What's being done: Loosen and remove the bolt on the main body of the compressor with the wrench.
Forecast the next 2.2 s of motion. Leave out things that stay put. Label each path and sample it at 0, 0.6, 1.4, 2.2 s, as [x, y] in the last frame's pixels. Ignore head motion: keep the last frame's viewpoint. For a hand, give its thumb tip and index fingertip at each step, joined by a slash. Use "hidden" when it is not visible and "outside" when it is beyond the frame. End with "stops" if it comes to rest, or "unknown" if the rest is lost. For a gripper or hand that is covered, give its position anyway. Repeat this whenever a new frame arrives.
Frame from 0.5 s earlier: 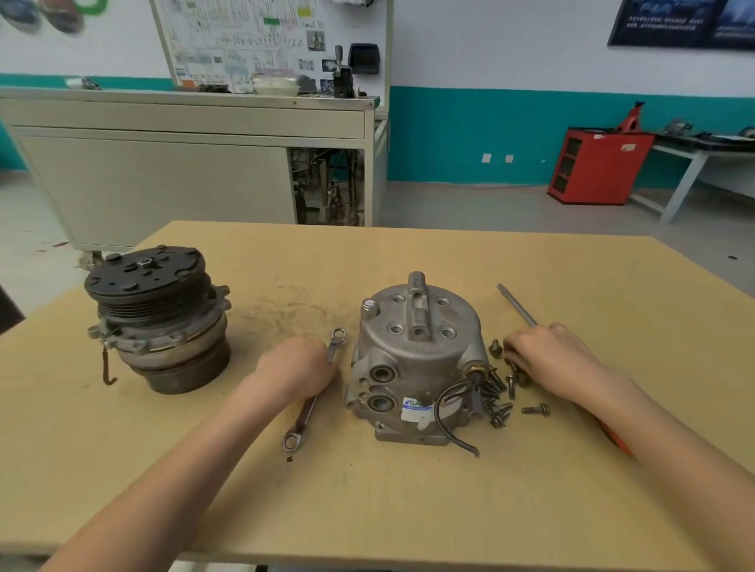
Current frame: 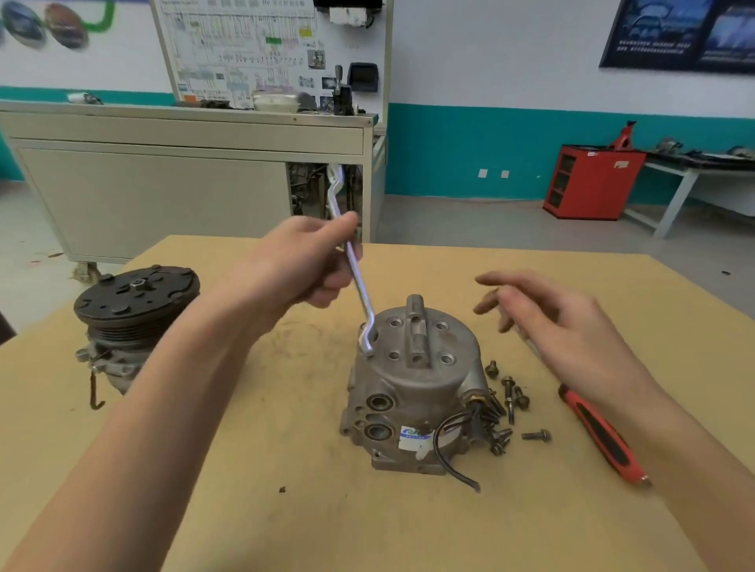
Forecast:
silver ring wrench: [352, 259] [512, 336] [455, 378] [447, 381]
compressor clutch assembly with black pulley: [139, 327] [139, 327] [139, 327] [217, 348]
silver compressor main body: [415, 388] [415, 387] [375, 347] [375, 347]
left hand: [358, 216]/[359, 261] [428, 412]/[381, 281] [162, 289]/[176, 254] [265, 304]/[273, 271]
right hand: [493, 283]/[474, 269] [492, 323]/[488, 360] [460, 376]/[466, 401] [463, 393]/[454, 383]

